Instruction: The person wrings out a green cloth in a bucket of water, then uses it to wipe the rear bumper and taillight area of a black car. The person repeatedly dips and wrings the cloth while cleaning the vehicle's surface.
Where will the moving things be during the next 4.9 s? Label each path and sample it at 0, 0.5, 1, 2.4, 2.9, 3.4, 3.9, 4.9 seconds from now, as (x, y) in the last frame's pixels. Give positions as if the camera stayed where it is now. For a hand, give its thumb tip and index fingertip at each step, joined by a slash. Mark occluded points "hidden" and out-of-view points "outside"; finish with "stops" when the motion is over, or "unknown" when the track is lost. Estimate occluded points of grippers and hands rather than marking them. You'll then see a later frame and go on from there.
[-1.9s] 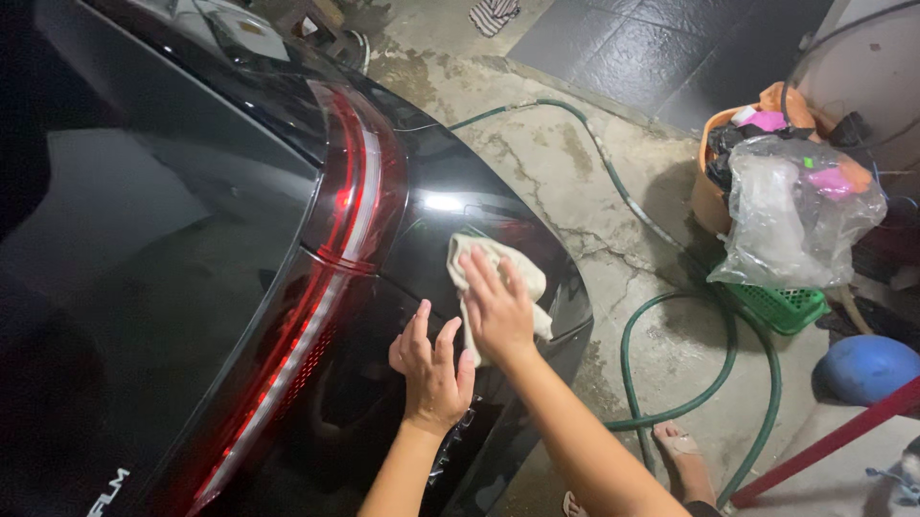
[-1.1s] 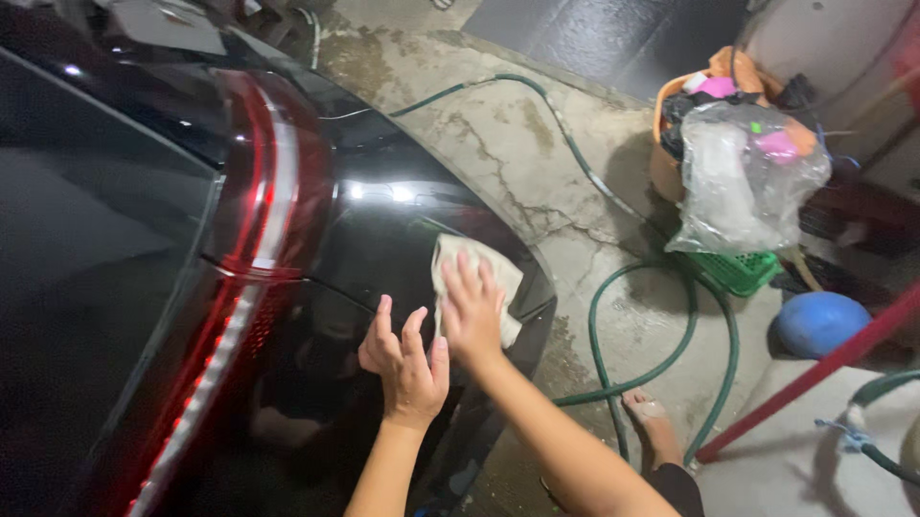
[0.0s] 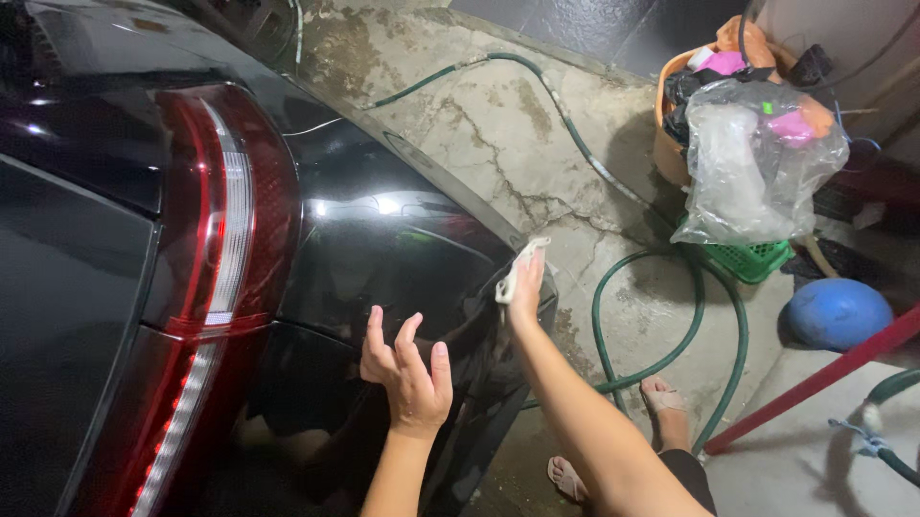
pale cream wiping cloth: (520, 270) (494, 306) (529, 283) (464, 199) (404, 169) (349, 122) (310, 88) (172, 134)
left hand: (441, 345)/(416, 316) (494, 335)/(477, 306) (542, 310)/(530, 281) (517, 221)/(490, 198) (431, 223)/(394, 202) (418, 191)/(371, 165) (390, 103)/(335, 87) (216, 177)/(138, 178)
right hand: (523, 260)/(538, 243) (482, 329)/(499, 296) (520, 289)/(532, 266) (437, 225)/(423, 192) (387, 211)/(346, 177) (321, 141)/(290, 117) (282, 95)/(259, 85) (163, 198)/(79, 150)

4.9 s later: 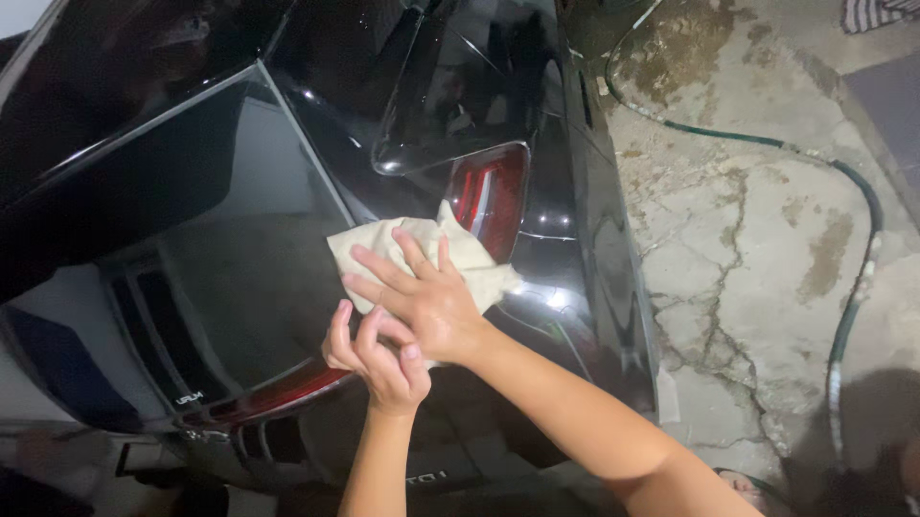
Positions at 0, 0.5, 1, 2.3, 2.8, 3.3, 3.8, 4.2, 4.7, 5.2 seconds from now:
pale cream wiping cloth: (420, 273) (413, 266) (381, 208) (354, 140) (411, 206) (518, 169) (508, 171) (492, 186) (467, 261) (469, 313)
left hand: (413, 342)/(379, 307) (444, 369)/(393, 314) (442, 358)/(394, 295) (421, 268)/(384, 232) (415, 285)/(371, 244) (444, 281)/(402, 237) (450, 276)/(406, 233) (453, 277)/(412, 232) (444, 298)/(408, 244) (435, 315)/(418, 286)
right hand: (385, 315)/(365, 267) (381, 286)/(348, 256) (346, 219)/(311, 191) (309, 126)/(301, 70) (384, 222)/(368, 175) (505, 164)/(494, 144) (491, 169)/(479, 153) (479, 213)/(457, 199) (428, 321)/(419, 311) (446, 296)/(445, 268)

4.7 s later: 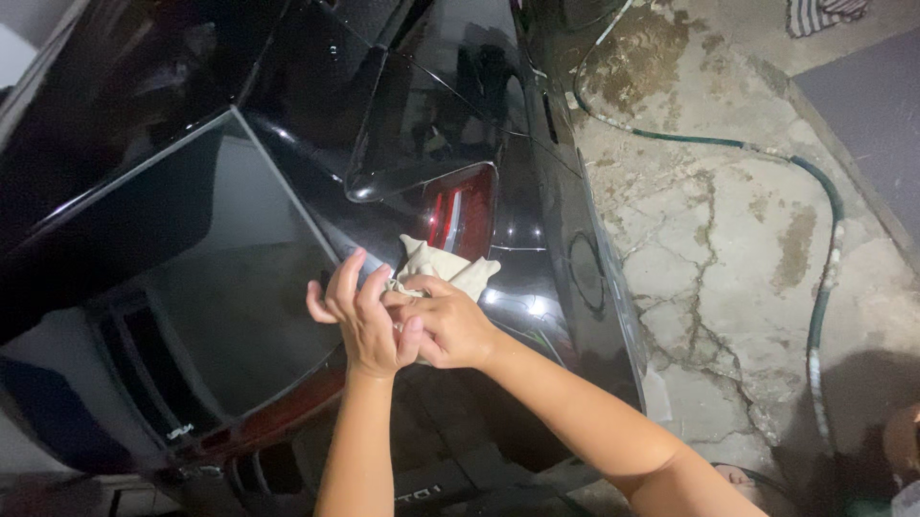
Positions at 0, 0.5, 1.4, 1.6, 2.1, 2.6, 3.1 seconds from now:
pale cream wiping cloth: (440, 279) (445, 328) (430, 344) (425, 336) (449, 302) (460, 279) (473, 247)
left hand: (418, 314)/(381, 266) (414, 332)/(396, 305) (426, 367)/(375, 340) (448, 337)/(392, 310) (464, 299)/(413, 271) (474, 270)/(423, 242) (490, 242)/(447, 207)
right hand: (406, 338)/(397, 329) (423, 313)/(419, 286) (395, 338)/(385, 307) (415, 294)/(403, 272) (435, 260)/(414, 244) (442, 223)/(424, 207) (465, 187)/(454, 177)

